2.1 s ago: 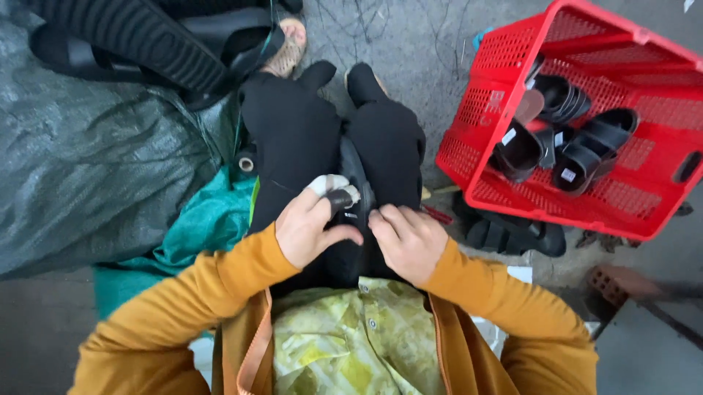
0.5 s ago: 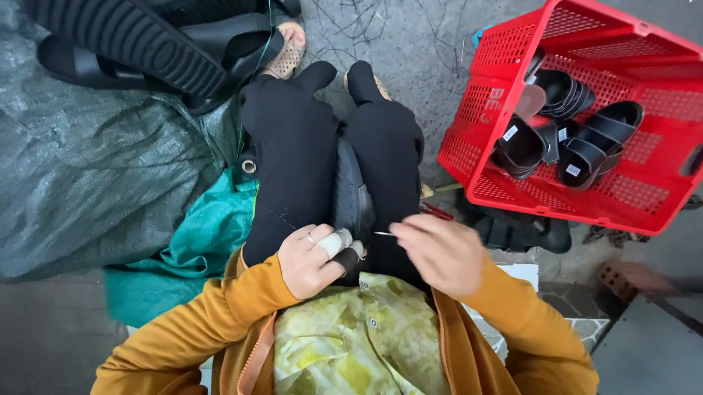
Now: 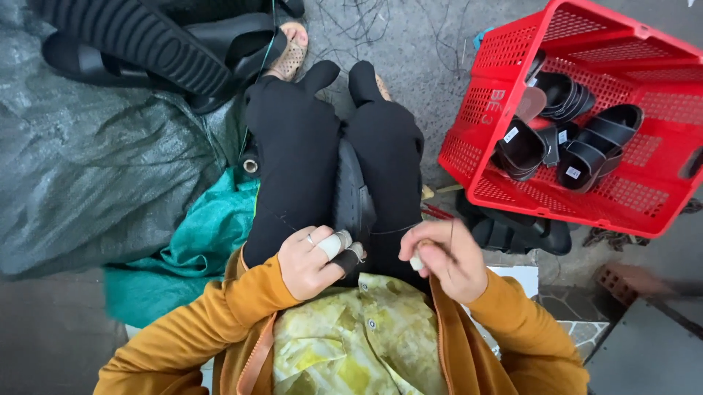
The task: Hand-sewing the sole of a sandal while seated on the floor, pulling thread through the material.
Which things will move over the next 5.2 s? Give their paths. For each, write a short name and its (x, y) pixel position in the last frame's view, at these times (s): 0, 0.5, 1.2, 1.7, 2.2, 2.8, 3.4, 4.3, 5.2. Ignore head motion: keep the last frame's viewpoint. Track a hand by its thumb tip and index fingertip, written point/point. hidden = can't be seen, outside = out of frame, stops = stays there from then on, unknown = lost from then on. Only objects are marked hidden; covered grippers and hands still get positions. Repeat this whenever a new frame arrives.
sewing awl with pale handle: (417, 260) (406, 251) (395, 216) (370, 213) (432, 209) (432, 226) (390, 208) (373, 207) (518, 228)
black sandal with stitched sole: (353, 203) (353, 201) (350, 208) (351, 198) (348, 185) (352, 203) (348, 198) (350, 189) (355, 193)
black sewing thread: (393, 230) (369, 231) hidden hidden hidden (396, 213) hidden hidden (402, 201)
left hand: (353, 265)/(347, 260) (343, 230)/(358, 232) (359, 230)/(335, 202) (349, 238)/(336, 229) (374, 227)/(367, 212) (355, 242)/(333, 213) (278, 102)/(258, 88) (342, 235)/(347, 224) (357, 235)/(350, 222)
right hand: (427, 248)/(413, 240) (387, 249)/(378, 226) (400, 219)/(371, 207) (374, 223)/(374, 210) (440, 229)/(406, 215) (434, 240)/(425, 189) (395, 210)/(372, 197) (377, 216)/(371, 198) (564, 202)/(525, 183)

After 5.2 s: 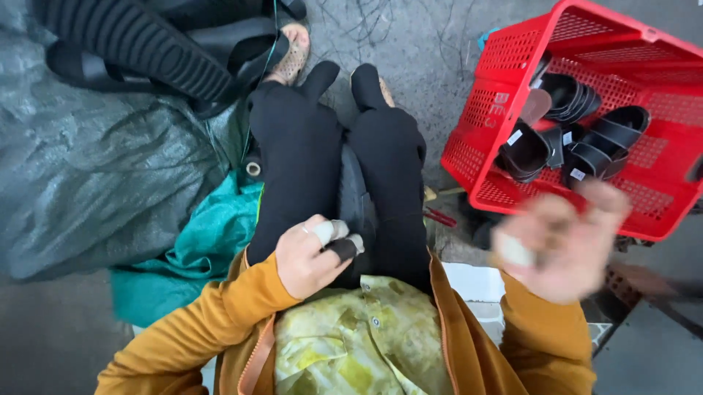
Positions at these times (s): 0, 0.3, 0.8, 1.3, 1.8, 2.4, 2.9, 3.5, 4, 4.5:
sewing awl with pale handle: (516, 250) (411, 243) (392, 221) (393, 206) (365, 208) (449, 198) (482, 242) (403, 213) (391, 196) (367, 201)
black sewing thread: (401, 217) (372, 230) hidden hidden hidden hidden (395, 212) hidden hidden hidden
left hand: (357, 248)/(350, 234) (349, 226)/(356, 232) (308, 87)/(303, 111) (359, 229)/(341, 196) (356, 229)/(335, 202) (374, 224)/(361, 206) (358, 255)/(345, 248) (344, 74)/(365, 101) (355, 215)/(342, 173) (360, 223)/(332, 195)
right hand: (563, 226)/(524, 205) (398, 240)/(385, 235) (387, 223)/(373, 212) (403, 212)/(367, 205) (374, 219)/(367, 208) (430, 226)/(395, 211) (467, 259)/(462, 240) (392, 211)/(380, 206) (402, 200)/(369, 194) (383, 207)/(370, 198)

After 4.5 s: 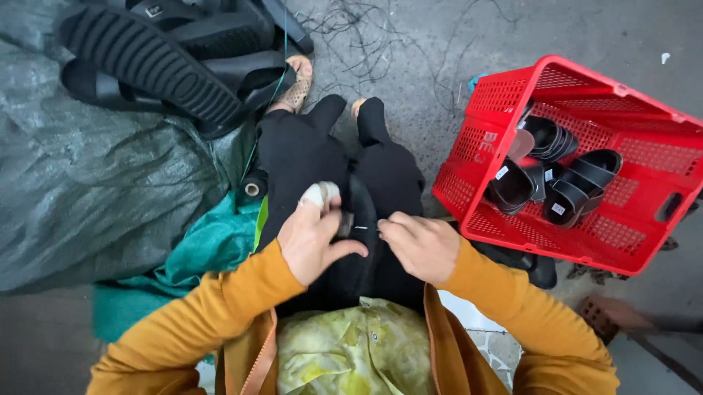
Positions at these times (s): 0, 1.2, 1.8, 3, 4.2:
sewing awl with pale handle: (373, 229) (416, 261) (412, 244) (400, 267) (408, 265)
black sandal with stitched sole: (357, 236) (365, 225) (365, 227) (364, 236) (362, 269)
black sewing thread: hidden (395, 230) (393, 242) (387, 264) hidden
left hand: (367, 250)/(342, 222) (373, 255)/(367, 253) (388, 248)/(380, 242) (373, 274)/(369, 266) (369, 286)/(361, 239)
right hand: (389, 235)/(377, 227) (426, 249)/(412, 230) (428, 249)/(416, 238) (419, 262)/(407, 257) (417, 271)/(384, 259)

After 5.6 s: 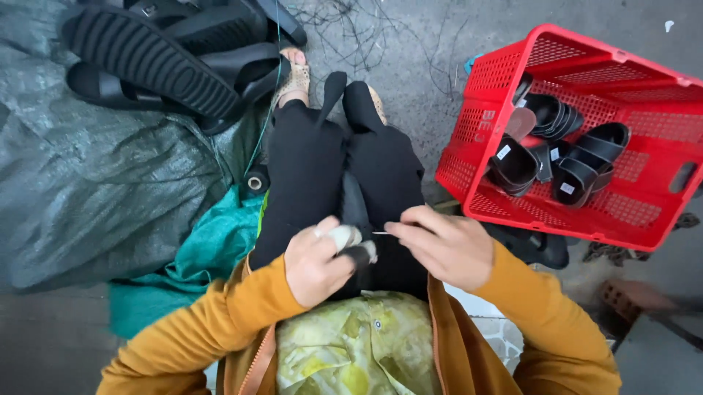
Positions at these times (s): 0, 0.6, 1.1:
sewing awl with pale handle: (387, 233) (410, 255) (396, 226)
left hand: (362, 257)/(356, 257) (361, 246)/(337, 237) (321, 92)/(306, 111)
right hand: (408, 239)/(393, 232) (393, 250)/(384, 245) (388, 233)/(379, 220)

